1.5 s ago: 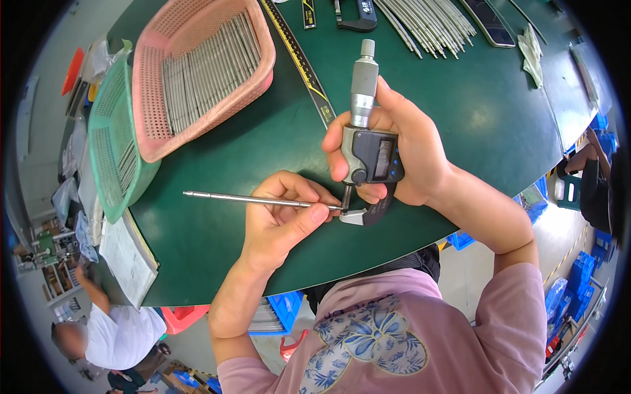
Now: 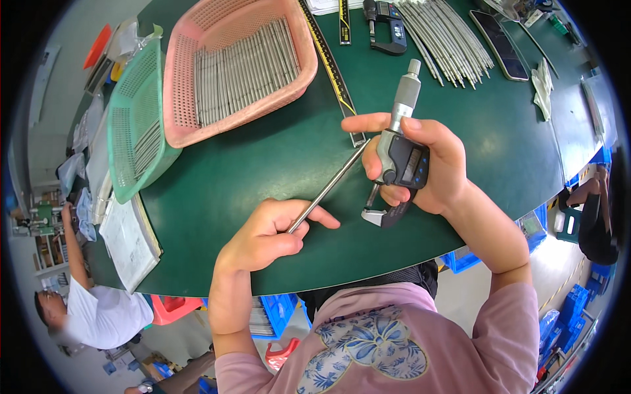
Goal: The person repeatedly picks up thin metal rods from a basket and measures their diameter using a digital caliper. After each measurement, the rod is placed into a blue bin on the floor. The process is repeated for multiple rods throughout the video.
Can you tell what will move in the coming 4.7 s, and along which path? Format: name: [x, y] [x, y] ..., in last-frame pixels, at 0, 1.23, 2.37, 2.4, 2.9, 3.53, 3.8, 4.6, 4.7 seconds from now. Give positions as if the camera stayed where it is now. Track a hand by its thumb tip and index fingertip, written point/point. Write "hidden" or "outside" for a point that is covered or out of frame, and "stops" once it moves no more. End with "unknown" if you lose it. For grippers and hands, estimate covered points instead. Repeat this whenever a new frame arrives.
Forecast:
thin steel rod: [329, 185] [279, 200] [284, 199] [284, 198] [288, 196] stops
left hand: [299, 248]/[331, 224] [335, 207]/[333, 203] [339, 214]/[338, 206] [339, 214]/[338, 206] [341, 211]/[335, 204] [348, 220]/[339, 205] [348, 212]/[337, 202] [342, 206]/[335, 200] [342, 208]/[334, 201]
right hand: [407, 117]/[354, 136] [417, 98]/[369, 146] [416, 98]/[363, 159] [415, 98]/[362, 159] [413, 97]/[361, 156] [416, 94]/[364, 159] [414, 98]/[361, 153] stops

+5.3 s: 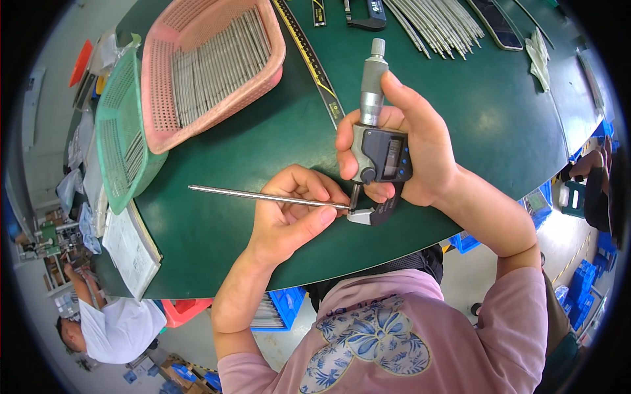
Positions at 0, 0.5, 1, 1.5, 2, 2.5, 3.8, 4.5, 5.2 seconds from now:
grey digital micrometer: [380, 149] [378, 149] [376, 149] [381, 151] [386, 144] [386, 137] hidden hidden hidden
thin steel rod: [270, 197] [270, 194] [269, 204] [275, 203] [158, 206] hidden hidden hidden hidden
left hand: [331, 211]/[321, 195] [331, 201]/[322, 196] [331, 215]/[319, 195] [334, 217]/[324, 197] [210, 201]/[208, 179] [138, 169]/[139, 168] [319, 10]/outside [360, 72]/[324, 39] [344, 56]/[331, 34]

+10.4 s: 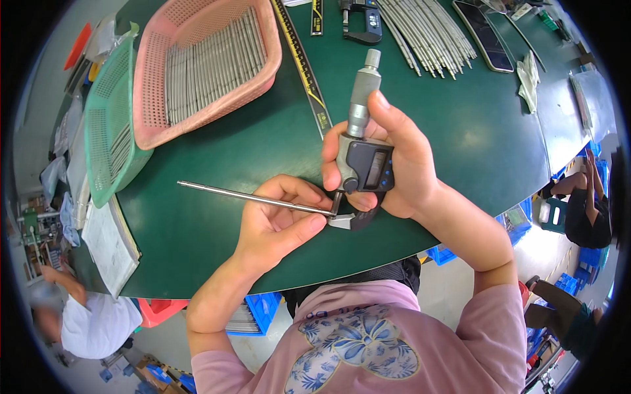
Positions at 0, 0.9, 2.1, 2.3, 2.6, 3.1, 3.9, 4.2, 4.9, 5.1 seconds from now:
thin steel rod: [256, 198] [253, 197] [252, 197] [252, 197] [253, 196] [253, 194] [251, 195] [251, 192] [241, 194] [244, 197]
left hand: [319, 220]/[313, 199] [316, 215]/[311, 201] [316, 213]/[310, 203] [316, 213]/[311, 203] [316, 214]/[310, 200] [315, 216]/[309, 201] [315, 214]/[309, 200] [313, 213]/[307, 198] [308, 207]/[299, 195] [313, 212]/[306, 200]

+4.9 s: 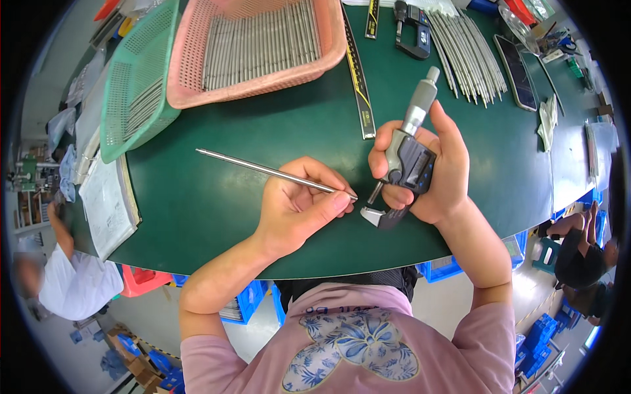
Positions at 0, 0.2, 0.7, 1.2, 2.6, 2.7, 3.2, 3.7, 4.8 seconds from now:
thin steel rod: [276, 172] [280, 176] [282, 176] stops
left hand: [343, 198]/[335, 185] [347, 203]/[341, 191] [348, 207]/[342, 192] [348, 208]/[341, 194] [344, 212]/[342, 191] [342, 212]/[341, 192] [346, 209]/[338, 196] [347, 211]/[345, 190] [346, 212]/[338, 197]
right hand: [435, 102]/[381, 142] [430, 105]/[378, 143] [434, 103]/[377, 147] [437, 103]/[376, 151] [437, 102]/[372, 154] stops

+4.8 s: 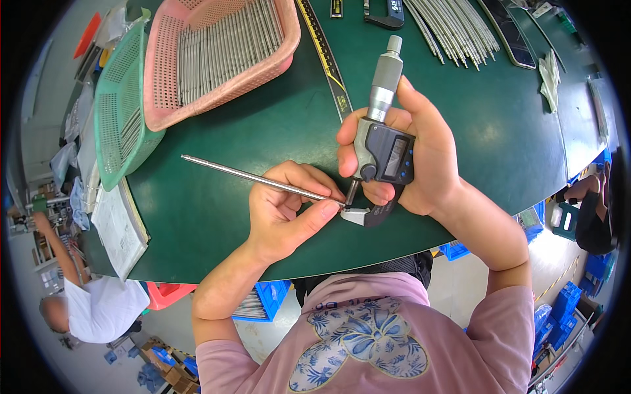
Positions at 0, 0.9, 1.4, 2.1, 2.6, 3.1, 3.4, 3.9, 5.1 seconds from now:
grey digital micrometer: [384, 146] [386, 147] [386, 145] [385, 148] [383, 148] [382, 150] [369, 163] [368, 164] [388, 153]
thin steel rod: [263, 179] [263, 180] [264, 179] [261, 184] [261, 182] [238, 207] [254, 253] [277, 259] [266, 219]
left hand: [333, 207]/[321, 193] [333, 206]/[320, 195] [333, 207]/[324, 188] [334, 212]/[322, 195] [332, 211]/[321, 189] [316, 207]/[298, 193] [319, 216]/[295, 213] [328, 217]/[307, 216] [334, 220]/[320, 212]
right hand: [406, 77]/[346, 138] [412, 74]/[348, 140] [413, 74]/[350, 139] [413, 73]/[348, 144] [411, 75]/[346, 145] [397, 87]/[345, 147] [365, 182]/[337, 168] [351, 201]/[335, 170] [410, 75]/[350, 146]

